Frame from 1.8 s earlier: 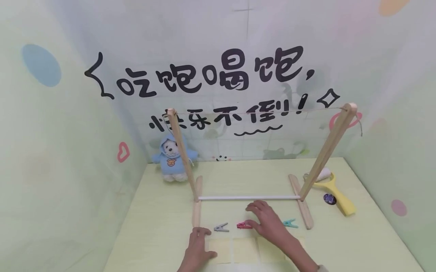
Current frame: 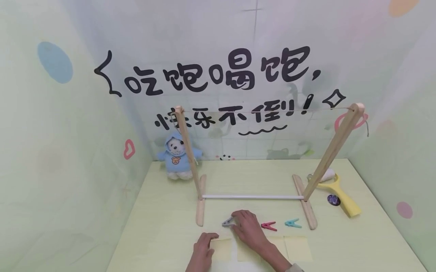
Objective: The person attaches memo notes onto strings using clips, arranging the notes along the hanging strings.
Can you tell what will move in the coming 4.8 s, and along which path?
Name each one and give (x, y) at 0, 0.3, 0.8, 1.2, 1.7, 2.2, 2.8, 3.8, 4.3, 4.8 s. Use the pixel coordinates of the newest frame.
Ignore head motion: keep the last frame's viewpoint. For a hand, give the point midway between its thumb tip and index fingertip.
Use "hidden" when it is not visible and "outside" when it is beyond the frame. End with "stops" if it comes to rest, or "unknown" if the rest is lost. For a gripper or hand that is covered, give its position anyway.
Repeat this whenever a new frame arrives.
gray clothespin: (229, 222) (230, 221) (234, 213) (241, 198) (242, 162) (239, 109) (234, 106) (229, 106) (224, 109) (220, 109)
yellow memo note: (221, 249) (220, 244) (220, 231) (221, 216) (223, 177) (226, 139) (226, 126) stops
left hand: (218, 246) (214, 243) (214, 233) (213, 215) (213, 173) (215, 136) (215, 124) (215, 121) (214, 121) (213, 125)
right hand: (233, 223) (230, 220) (234, 214) (243, 200) (246, 162) (243, 105) (237, 98) (230, 100) (223, 104) (220, 105)

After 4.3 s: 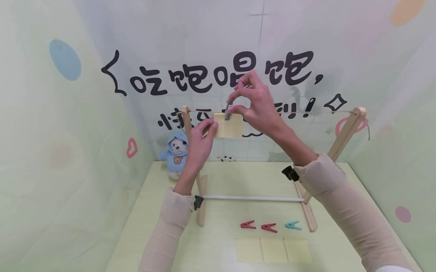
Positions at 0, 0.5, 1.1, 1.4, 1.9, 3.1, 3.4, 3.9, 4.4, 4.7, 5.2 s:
red clothespin: (248, 225) (248, 225) (248, 225) (248, 225) (248, 225) (248, 225) (248, 225) (248, 225) (249, 225) (249, 225) (254, 217)
yellow memo note: (249, 249) (249, 249) (249, 249) (249, 249) (249, 249) (249, 249) (249, 249) (249, 249) (251, 246) (250, 245) (245, 232)
left hand: (219, 122) (218, 126) (218, 127) (218, 130) (224, 147) (242, 241) (242, 244) (242, 249) (240, 247) (239, 245) (235, 235)
right hand: (229, 105) (226, 106) (253, 115) (272, 139) (285, 164) (279, 196) (276, 201) (255, 218) (254, 226) (254, 227) (253, 218)

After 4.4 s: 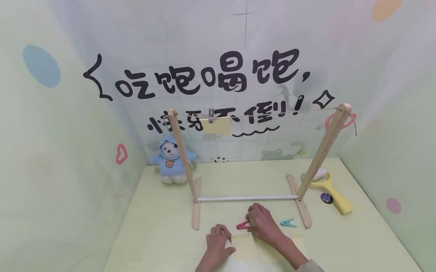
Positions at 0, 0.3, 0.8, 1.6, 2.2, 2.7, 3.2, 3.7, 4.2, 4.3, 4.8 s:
red clothespin: (243, 226) (243, 226) (247, 218) (258, 206) (269, 161) (263, 125) (258, 109) (253, 111) (247, 114) stops
yellow memo note: (244, 248) (243, 247) (238, 233) (235, 224) (239, 172) (245, 144) (247, 133) stops
left hand: (235, 248) (234, 246) (230, 237) (227, 223) (229, 171) (235, 143) (237, 133) stops
right hand: (249, 227) (249, 227) (247, 219) (259, 205) (272, 159) (269, 117) (262, 102) (256, 105) (249, 109) stops

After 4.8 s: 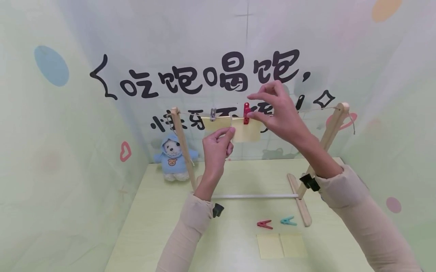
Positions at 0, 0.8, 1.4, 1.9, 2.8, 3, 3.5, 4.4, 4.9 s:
left hand: (236, 129) (240, 136) (246, 152) (250, 210) (263, 241) (263, 242) (262, 247) (259, 242) (261, 242)
right hand: (250, 107) (304, 153) (306, 177) (303, 186) (271, 217) (270, 220) (270, 224) (274, 228) (274, 219)

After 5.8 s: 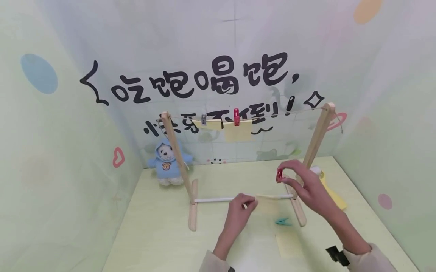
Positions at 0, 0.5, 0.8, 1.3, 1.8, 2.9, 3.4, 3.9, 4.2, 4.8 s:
red clothespin: (279, 176) (276, 131) (273, 110) (271, 109) (266, 115) stops
yellow memo note: (268, 206) (272, 151) (271, 135) (272, 132) (269, 132) (267, 128) stops
left hand: (259, 202) (263, 152) (263, 138) (262, 132) (261, 131) (265, 148) (276, 222) (282, 236) (282, 239) (283, 246)
right hand: (280, 177) (280, 128) (275, 104) (274, 103) (267, 110) (300, 179) (301, 208) (295, 212) (290, 222) (290, 226)

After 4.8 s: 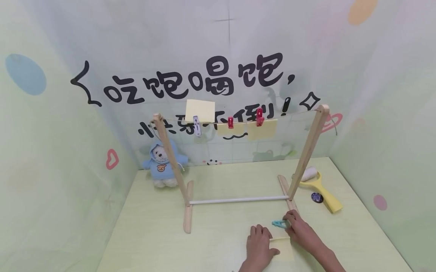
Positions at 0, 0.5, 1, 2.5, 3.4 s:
teal clothespin: (279, 224) (280, 222) (284, 220) (293, 111) (290, 114)
yellow memo note: (282, 249) (278, 244) (280, 242) (299, 138) (295, 131)
left hand: (278, 248) (274, 243) (276, 242) (289, 137) (286, 128)
right hand: (285, 227) (286, 223) (290, 218) (296, 103) (292, 109)

